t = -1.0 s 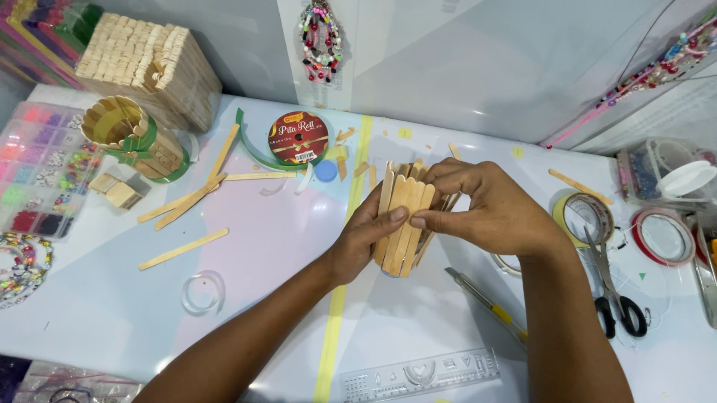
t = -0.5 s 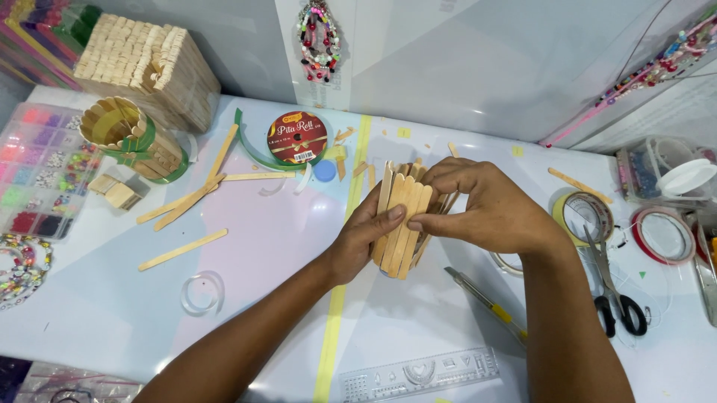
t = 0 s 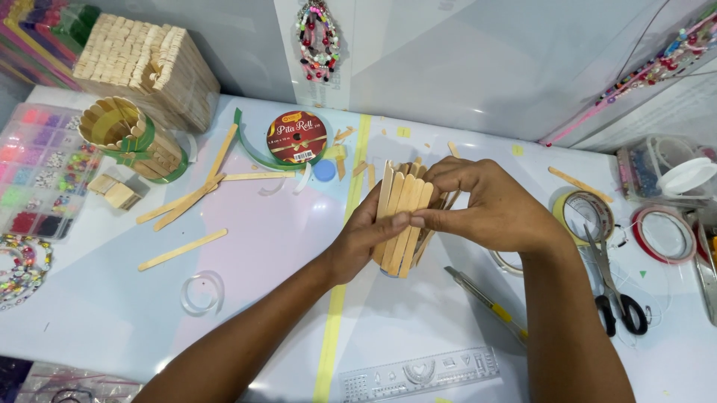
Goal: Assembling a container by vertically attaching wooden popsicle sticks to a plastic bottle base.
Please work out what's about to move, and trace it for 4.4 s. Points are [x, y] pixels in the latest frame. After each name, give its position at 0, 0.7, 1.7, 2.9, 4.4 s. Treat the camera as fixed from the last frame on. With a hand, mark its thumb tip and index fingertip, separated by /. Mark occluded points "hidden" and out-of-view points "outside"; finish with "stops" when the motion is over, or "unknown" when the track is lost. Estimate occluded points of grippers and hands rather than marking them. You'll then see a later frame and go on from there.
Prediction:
popsicle-stick container with plastic bottle base: [407, 219] [406, 219] [377, 193] [315, 153] [318, 150]
wooden popsicle stick: hidden hidden [422, 253] [418, 235] [415, 253]
wooden popsicle stick: hidden hidden hidden [373, 200] [382, 219]
left hand: [411, 217]/[422, 188] [419, 237]/[421, 195] [375, 203]/[388, 162] [308, 161]/[326, 107] [317, 166]/[329, 111]
right hand: [408, 220]/[419, 224] [414, 208]/[422, 212] [427, 236]/[425, 227] [444, 217]/[434, 213] [395, 241]/[396, 235]

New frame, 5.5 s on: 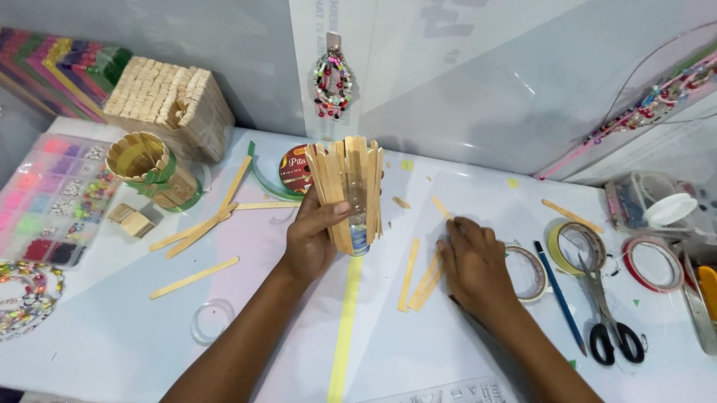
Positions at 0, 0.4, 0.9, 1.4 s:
popsicle-stick container with plastic bottle base: [347, 195] [353, 198] [376, 201] [377, 202]
wooden popsicle stick: hidden hidden [412, 197] [418, 215]
left hand: [351, 209]/[359, 160] [354, 212]/[359, 166] [402, 230]/[378, 163] [394, 224]/[377, 169]
right hand: [441, 244]/[449, 226] [469, 205]/[472, 197] [414, 186]/[409, 200] [428, 183]/[414, 206]

